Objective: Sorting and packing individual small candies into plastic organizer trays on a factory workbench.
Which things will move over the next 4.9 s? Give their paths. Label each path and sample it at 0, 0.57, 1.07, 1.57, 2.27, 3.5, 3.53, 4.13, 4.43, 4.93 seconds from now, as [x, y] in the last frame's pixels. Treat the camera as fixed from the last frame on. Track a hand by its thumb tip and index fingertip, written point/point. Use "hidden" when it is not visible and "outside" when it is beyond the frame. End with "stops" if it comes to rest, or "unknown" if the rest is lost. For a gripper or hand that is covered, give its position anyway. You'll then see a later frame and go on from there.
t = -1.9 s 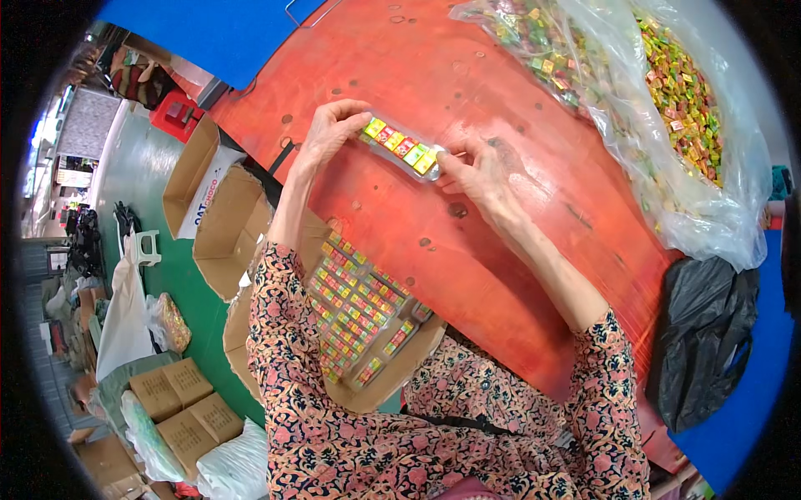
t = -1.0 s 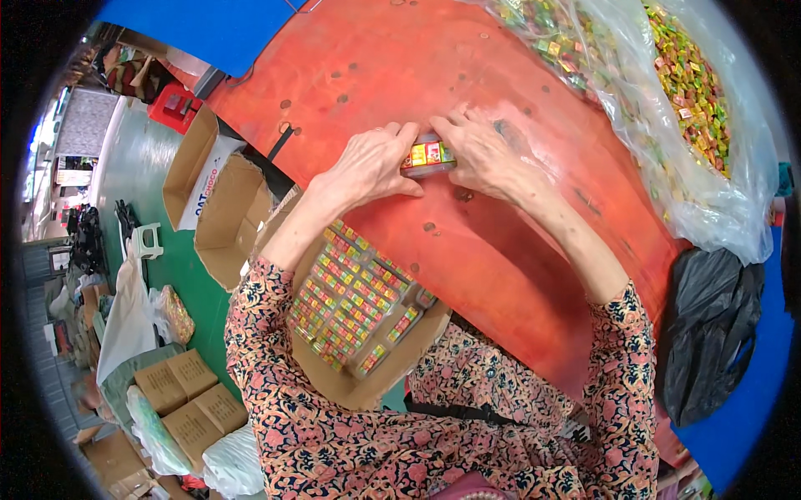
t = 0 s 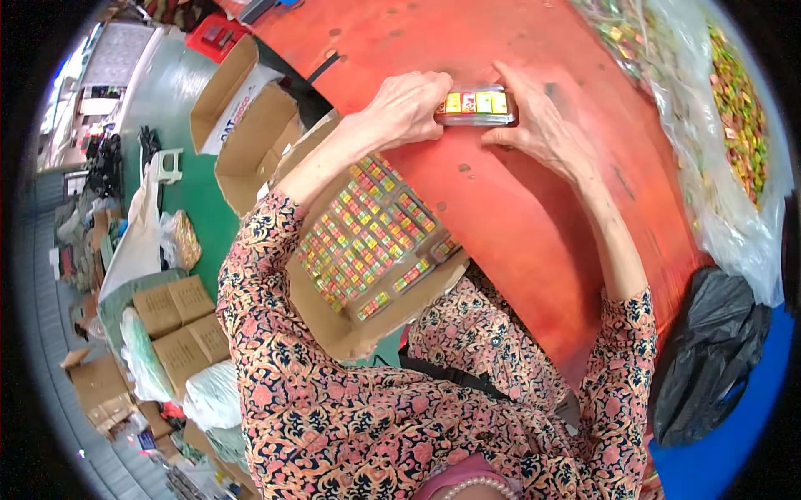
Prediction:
clear tray filled with candies: [476, 105] [319, 207] [357, 193] [365, 212] [365, 212] hidden hidden hidden hidden hidden
stack of clear plastic trays: hidden hidden hidden hidden hidden [743, 394] [743, 394] [731, 385] [736, 373] [610, 266]
left hand: [431, 118]/[433, 97] [325, 231]/[309, 228] [373, 199]/[363, 208] [367, 198]/[368, 204] [352, 191]/[358, 201] [367, 107]/[380, 94] [387, 105]/[400, 91] [525, 140]/[531, 131] [629, 259]/[633, 237] [597, 213]/[602, 212]
right hand: [494, 131]/[499, 71] [495, 130]/[500, 82] [504, 130]/[510, 86] [500, 128]/[504, 89] [507, 126]/[507, 88] [691, 227]/[705, 211] [716, 257]/[728, 243] [722, 388]/[732, 394] [709, 397]/[727, 386] [721, 349]/[746, 359]

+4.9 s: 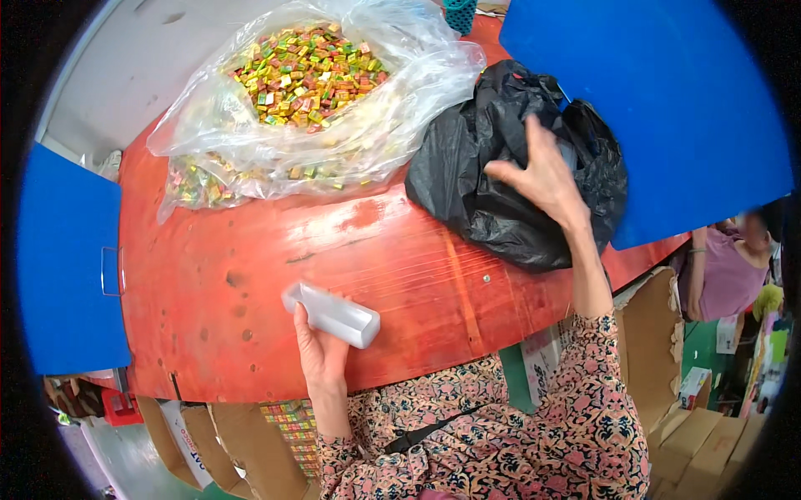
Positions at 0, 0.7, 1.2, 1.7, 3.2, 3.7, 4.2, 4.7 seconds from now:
stack of clear plastic trays: [332, 314] [356, 303] [330, 311] [290, 331] [246, 334] [233, 298] [222, 307] [222, 327]
black plastic bag: [517, 169] [518, 146] [504, 171] stops
clear plastic tray: hidden hidden hidden hidden [220, 235] [215, 237] [204, 248] [204, 248]
left hand: [296, 306]/[312, 290] [326, 289]/[341, 277] [319, 304]/[329, 281] [292, 325]/[291, 307] [236, 328]/[243, 319] [228, 282]/[236, 279] [218, 287]/[226, 286] [222, 313]/[228, 309]
right hand: [491, 169]/[523, 120] [529, 99]/[530, 86] [384, 285]/[378, 253] [312, 330]/[317, 330] [242, 256]/[239, 251] [240, 238]/[239, 237] [238, 280]/[246, 273] [235, 315]/[243, 319]

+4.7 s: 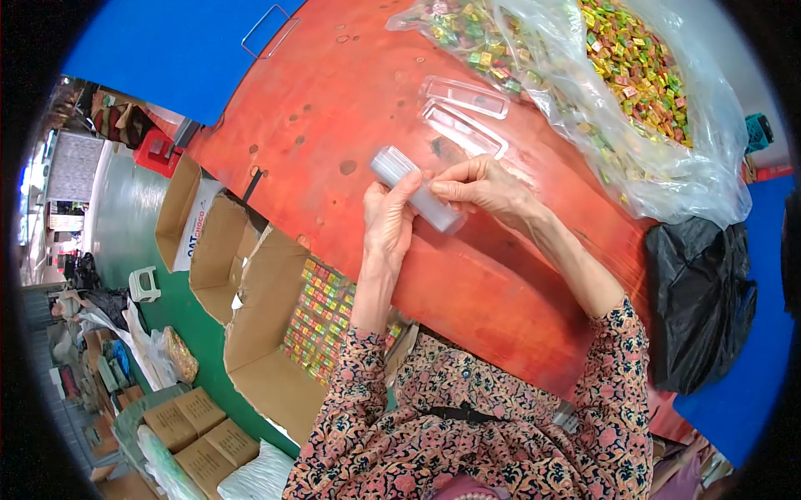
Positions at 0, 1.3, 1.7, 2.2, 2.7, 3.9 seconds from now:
stack of clear plastic trays: [417, 190] [389, 217] [398, 225] [382, 231] [358, 238] [369, 221]
clear plastic tray: [464, 129] [464, 129] [464, 129] [464, 129] [444, 124] [449, 120]
clear plastic tray: hidden [446, 150] [446, 150] [446, 150] [437, 147] [429, 140]
left hand: [417, 171]/[415, 169] [385, 198]/[385, 198] [393, 209]/[392, 202] [375, 217]/[374, 209] [358, 224]/[344, 212] [367, 203]/[362, 200]
right hand: [434, 187]/[432, 197] [438, 185]/[448, 186] [414, 230]/[415, 226] [401, 219]/[413, 223] [446, 166]/[451, 138] [423, 158]/[426, 119]

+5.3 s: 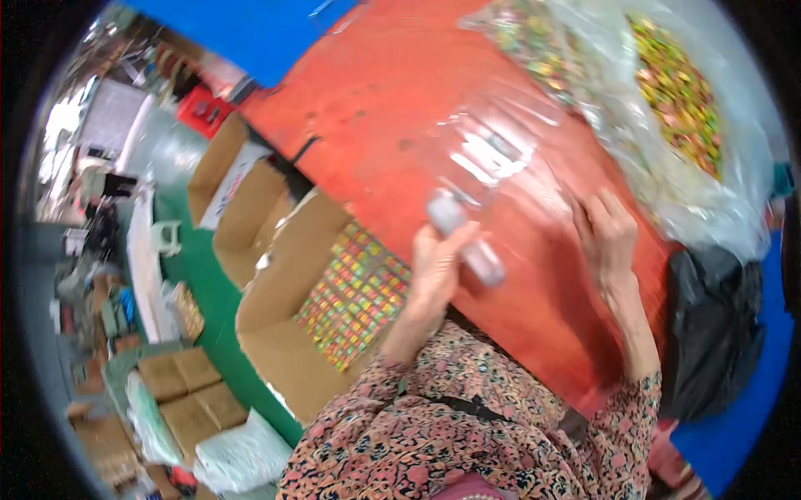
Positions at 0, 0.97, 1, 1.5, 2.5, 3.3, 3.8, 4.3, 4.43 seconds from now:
stack of clear plastic trays: [466, 237] [503, 253] [499, 252] [515, 256] [507, 265] [499, 273] [492, 275] [463, 272] [455, 272]
clear plastic tray: [569, 185] [587, 177] stops
left hand: [475, 223]/[469, 214] [515, 242]/[507, 229] [511, 240]/[503, 228] [510, 240]/[515, 231] [515, 256]/[509, 236] [502, 263]/[498, 240] [499, 267]/[495, 244] [469, 266]/[464, 243] [458, 264]/[453, 242]
right hand: [582, 204]/[584, 206] [560, 246]/[561, 252] [572, 235]/[575, 240] [544, 261]/[549, 257] [544, 269]/[549, 264] [532, 272]/[536, 281] [536, 270]/[545, 264] [524, 276]/[535, 282] [520, 277]/[531, 284]

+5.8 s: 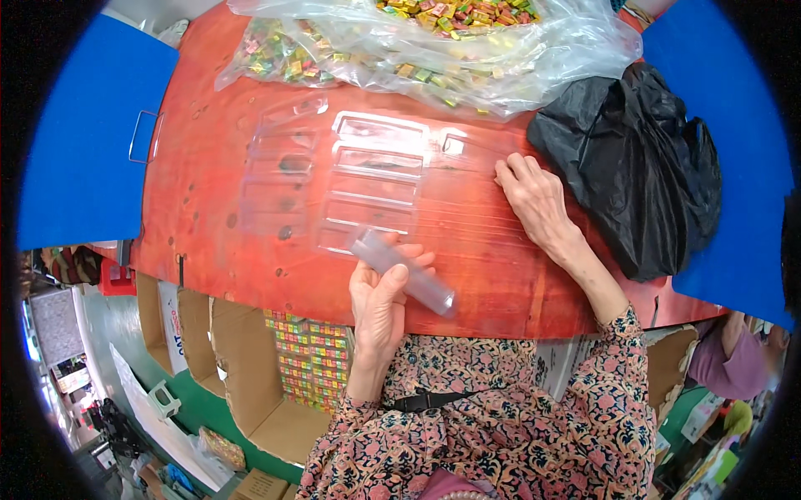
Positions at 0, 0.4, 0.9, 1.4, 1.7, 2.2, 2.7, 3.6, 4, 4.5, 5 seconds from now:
stack of clear plastic trays: hidden [425, 269] [429, 274] [433, 279] [423, 287] [425, 296] [440, 301] [357, 310] [366, 279] stops
clear plastic tray: [382, 130] [382, 130] [382, 130] [382, 130] [382, 130] [382, 130] [382, 130] [382, 130] [382, 130] [374, 127] [350, 123]
clear plastic tray: [378, 159] [378, 159] [378, 159] [378, 159] [378, 159] [378, 159] [378, 159] [378, 159] [378, 159] [371, 158] [363, 150]
clear plastic tray: [373, 186] [373, 186] [373, 186] [373, 186] [373, 186] [373, 186] [373, 186] [373, 186] [373, 186] [371, 187] [358, 176]
clear plastic tray: [368, 212] [368, 212] [368, 212] [368, 212] [368, 212] [368, 212] [368, 212] [368, 212] [368, 212] [368, 212] [353, 206]
clear plastic tray: hidden hidden hidden hidden [462, 245] [475, 237] [477, 238] [477, 238] [474, 227] hidden hidden
right hand: [509, 183]/[507, 173] [448, 298]/[450, 284] [504, 227]/[504, 221] [453, 298]/[456, 292] [488, 267]/[493, 265] [484, 281]/[489, 268] [464, 316]/[464, 323] [469, 292]/[474, 280] [477, 237]/[485, 173] [390, 208]/[381, 146] [360, 203]/[353, 146]

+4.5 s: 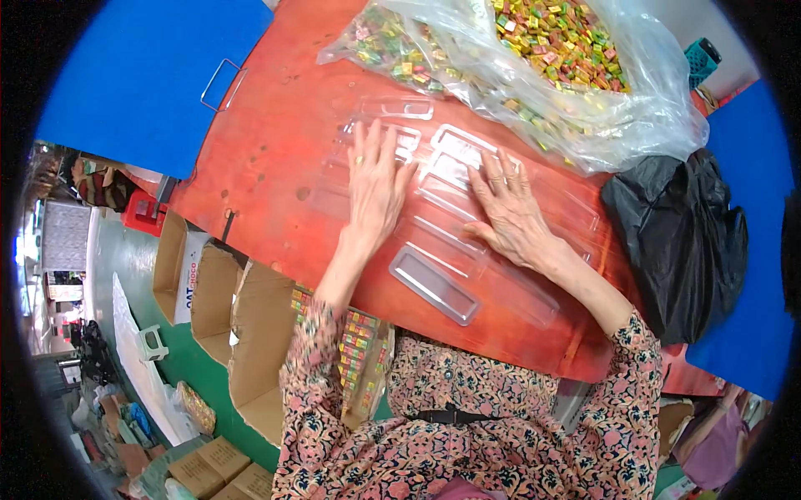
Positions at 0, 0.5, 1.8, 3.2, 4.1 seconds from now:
clear plastic tray: [384, 134] [377, 130] [366, 132] stops
clear plastic tray: [369, 155] [364, 147] [352, 155] stops
clear plastic tray: [476, 149] [456, 138] stops
clear plastic tray: [466, 176] [457, 166] [440, 164] [449, 162] [449, 162]
clear plastic tray: [459, 203] [448, 189] [432, 187] [444, 184] [444, 184]
clear plastic tray: [451, 227] [436, 214] [423, 211] [436, 208] [436, 208]
clear plastic tray: [561, 203] [561, 203] [561, 203] [539, 174] [554, 184]
left hand: [412, 163]/[392, 130] [413, 140]/[401, 112] [333, 213]/[298, 190] [420, 170]/[415, 129] unknown
right hand: [471, 227]/[479, 168] [442, 215]/[449, 160] [432, 205]/[437, 154] [504, 193]/[509, 139] [522, 260]/[536, 201]

